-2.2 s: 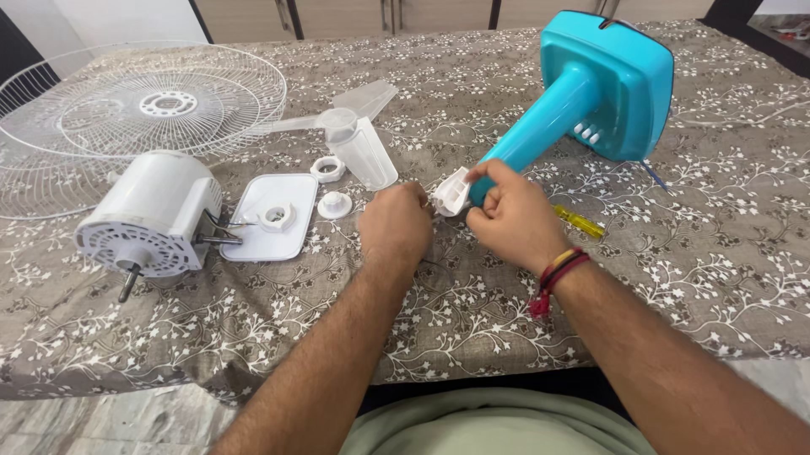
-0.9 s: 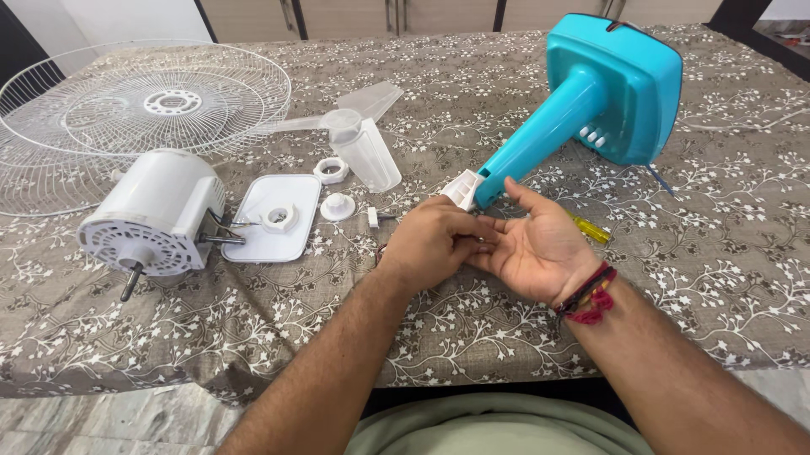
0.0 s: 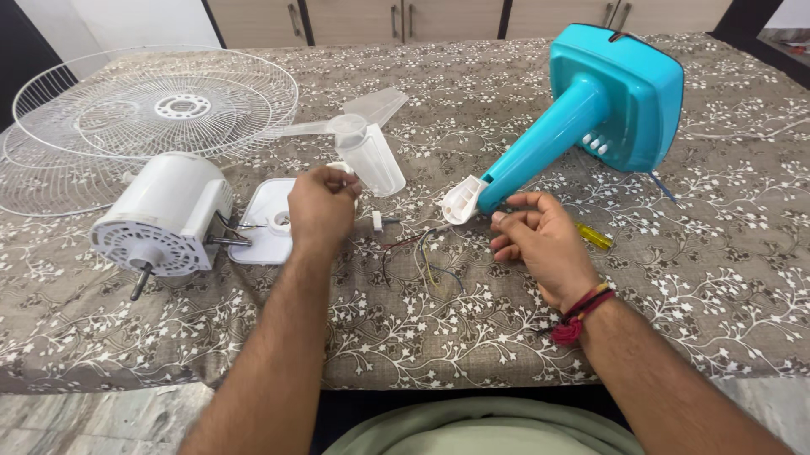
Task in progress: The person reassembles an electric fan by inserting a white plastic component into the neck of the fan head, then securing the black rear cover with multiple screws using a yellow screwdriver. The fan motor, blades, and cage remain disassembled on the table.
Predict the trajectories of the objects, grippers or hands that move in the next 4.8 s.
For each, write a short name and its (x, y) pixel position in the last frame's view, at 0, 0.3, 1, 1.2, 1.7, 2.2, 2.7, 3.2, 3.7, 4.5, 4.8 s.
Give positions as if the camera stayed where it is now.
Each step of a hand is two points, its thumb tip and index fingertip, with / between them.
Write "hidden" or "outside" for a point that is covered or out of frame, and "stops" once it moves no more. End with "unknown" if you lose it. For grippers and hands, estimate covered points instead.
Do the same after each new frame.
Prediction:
white knob bolt: (378, 221) (378, 221) (378, 221) (378, 221) (378, 221) (378, 221) (378, 221) (378, 221) (378, 221) (374, 206) (372, 205)
left hand: (356, 190)/(352, 185) (357, 184)/(351, 179) (336, 213)/(333, 204) (337, 213)/(336, 202) (360, 211)/(359, 197) (343, 230)/(343, 202) (352, 223)/(349, 203) (379, 216)/(384, 207) (361, 225)/(361, 209) (383, 220)/(379, 203) (395, 203)/(386, 181)
right hand: (498, 219)/(506, 204) (494, 220)/(505, 203) (490, 225)/(499, 204) (490, 225)/(499, 205) (489, 226)/(498, 205) (488, 228)/(496, 207) (487, 229)/(492, 220) (502, 221)/(502, 216) stops

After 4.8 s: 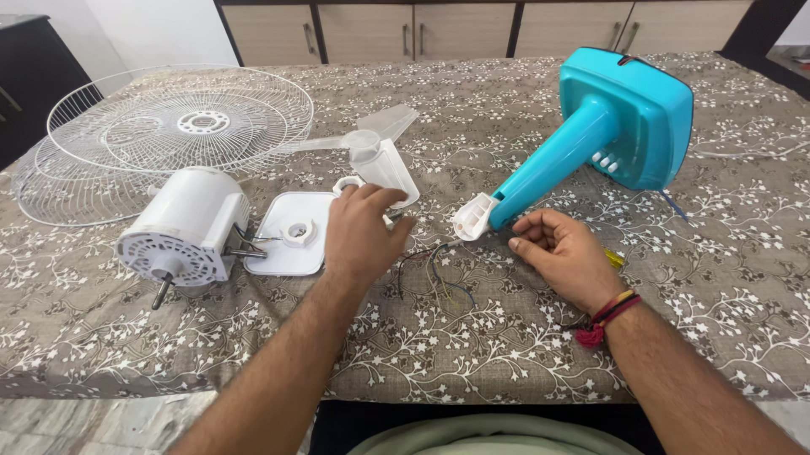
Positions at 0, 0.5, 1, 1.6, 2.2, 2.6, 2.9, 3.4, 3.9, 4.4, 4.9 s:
white plastic neck joint: (475, 216) (475, 216) (475, 216) (471, 223) (407, 196) (326, 185) (308, 197) (313, 173) stops
left hand: (412, 219)/(404, 197) (538, 439)/(584, 421) (489, 379)/(509, 364) (451, 249)/(433, 233) (406, 187)/(399, 191) (317, 184)/(301, 185) (306, 178)/(282, 177) (315, 169)/(304, 164) (496, 228)/(469, 183) (502, 222)/(485, 205) (480, 211)/(469, 199)
right hand: (514, 246)/(517, 235) (515, 246)/(517, 236) (507, 248)/(511, 234) (494, 222)/(475, 192) (511, 220)/(508, 203) (518, 243)/(514, 211) (517, 243)/(515, 212) (516, 245)/(515, 213) (523, 238)/(531, 220) (545, 221)/(544, 209) (564, 214)/(577, 193)

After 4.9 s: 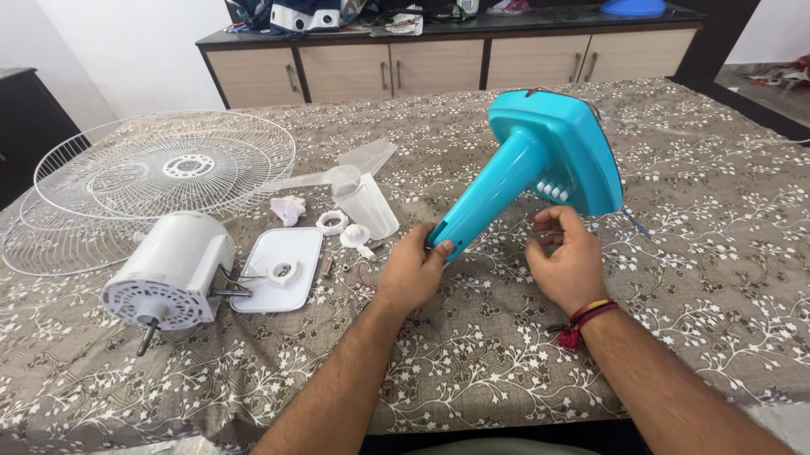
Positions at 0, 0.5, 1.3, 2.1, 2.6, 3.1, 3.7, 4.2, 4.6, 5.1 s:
teal fan base with black bottom cover: (538, 157) (551, 159) (562, 165) (550, 177) (534, 181) (530, 188) (521, 184) (511, 169) (499, 170) (509, 182)
white power cord: (728, 167) (728, 167) (728, 167) (728, 167) (728, 167) (647, 251) (611, 296) (614, 293) (639, 260) (689, 324)
left hand: (450, 241)/(440, 229) (454, 246)/(444, 220) (448, 252)/(440, 219) (486, 260)/(458, 219) (467, 267)/(446, 213) (471, 268)/(443, 216) (470, 262)/(442, 218) (465, 254)/(433, 212) stops
right hand: (530, 238)/(540, 219) (537, 230)/(553, 206) (565, 213)/(584, 198) (566, 234)/(591, 215) (604, 243)/(646, 200) (613, 258)/(627, 248) (606, 346)/(607, 343) (625, 198)/(609, 229) (645, 258)/(660, 264) (749, 350)/(765, 366)

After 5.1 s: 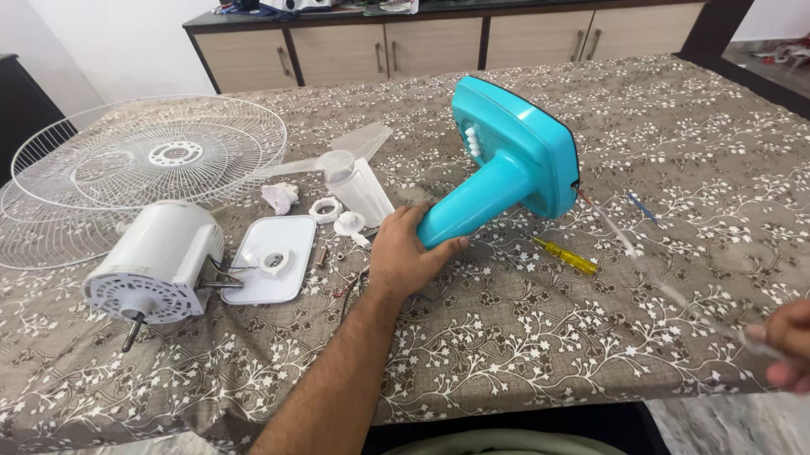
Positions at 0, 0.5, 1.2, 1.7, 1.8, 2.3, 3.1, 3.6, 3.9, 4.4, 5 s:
teal fan base with black bottom cover: (509, 164) (494, 152) (540, 165) (555, 139) (568, 132) (532, 139) (502, 174) stops
yellow screwdriver: (564, 254) (564, 254) (564, 254) (564, 254) (564, 254) (564, 254) (581, 248) (514, 252) (504, 261) (530, 323) (495, 267)
white power cord: (690, 307) (585, 334) (585, 334) (585, 334) (585, 334) (585, 334) (585, 334) (585, 334) (585, 334) (513, 351) (525, 335)
left hand: (462, 244)/(429, 201) (458, 237)/(424, 204) (460, 256)/(441, 198) (445, 230)/(450, 202) (452, 227)/(457, 201) (500, 202)/(474, 180) (453, 227)/(416, 183) (437, 258)/(446, 197) (454, 255)/(443, 201) (462, 246)/(438, 206) (460, 243)/(444, 206)
right hand: (748, 332)/(763, 348) (601, 215)/(604, 229) (623, 161)/(560, 179) (610, 162)/(579, 160) (614, 167)/(586, 161) (557, 199)/(546, 181) (587, 256)/(594, 247) (525, 265)/(516, 258) (513, 271)/(501, 263) (517, 311)/(515, 316) (504, 275)/(502, 274)

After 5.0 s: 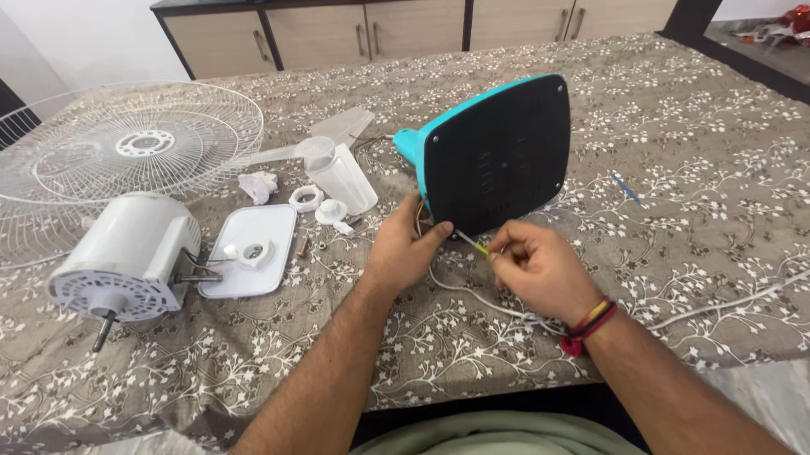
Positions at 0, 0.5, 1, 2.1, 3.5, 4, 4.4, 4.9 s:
teal fan base with black bottom cover: (491, 155) (482, 156) (479, 157) (483, 158) (480, 156) (477, 154) (481, 162) (482, 171)
left hand: (448, 228)/(431, 191) (445, 229)/(423, 194) (443, 228)/(423, 200) (444, 221)/(420, 195) (440, 219)/(399, 177) (446, 219)/(419, 193) (445, 224)/(423, 200) (439, 222)/(423, 205)
right hand: (493, 260)/(490, 259) (488, 263)/(484, 263) (489, 266)/(483, 260) (479, 249)/(472, 264) (489, 244)/(493, 239) (474, 250)/(489, 249) (494, 244)/(499, 243) (483, 246)/(489, 258)

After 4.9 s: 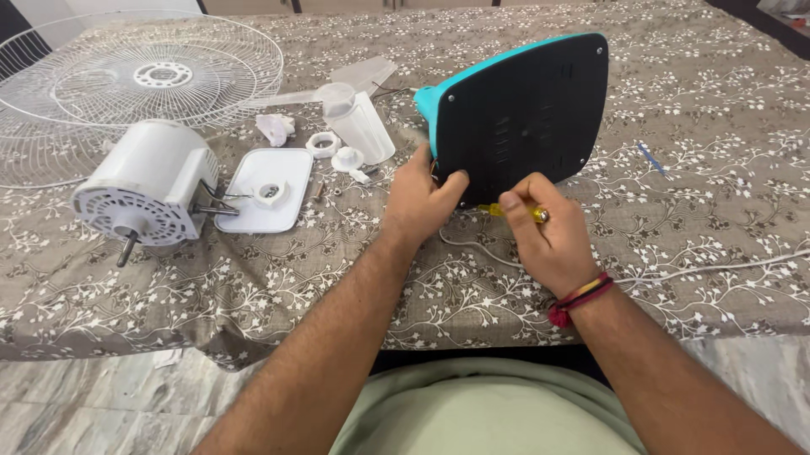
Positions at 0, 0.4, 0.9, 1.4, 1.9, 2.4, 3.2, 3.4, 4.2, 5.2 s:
yellow screwdriver: (516, 211) (508, 225) (517, 214) (515, 214) (502, 220) (517, 216) (518, 217) (516, 219) (522, 208) (519, 211)
left hand: (463, 171)/(447, 153) (474, 167)/(447, 148) (468, 163)/(440, 150) (467, 171)/(436, 160) (472, 176)/(438, 163) (471, 176)/(437, 167) (457, 211)/(439, 164) (457, 212)/(439, 166) (459, 215)/(438, 166) (458, 214)/(444, 162)
right hand: (507, 197)/(511, 210) (498, 226)/(508, 212) (506, 208)/(502, 207) (511, 208)/(512, 210) (488, 223)/(498, 215) (505, 215)/(504, 212) (514, 206)/(505, 211) (509, 213)/(499, 207) (517, 207)/(512, 194) (516, 209)/(509, 203)

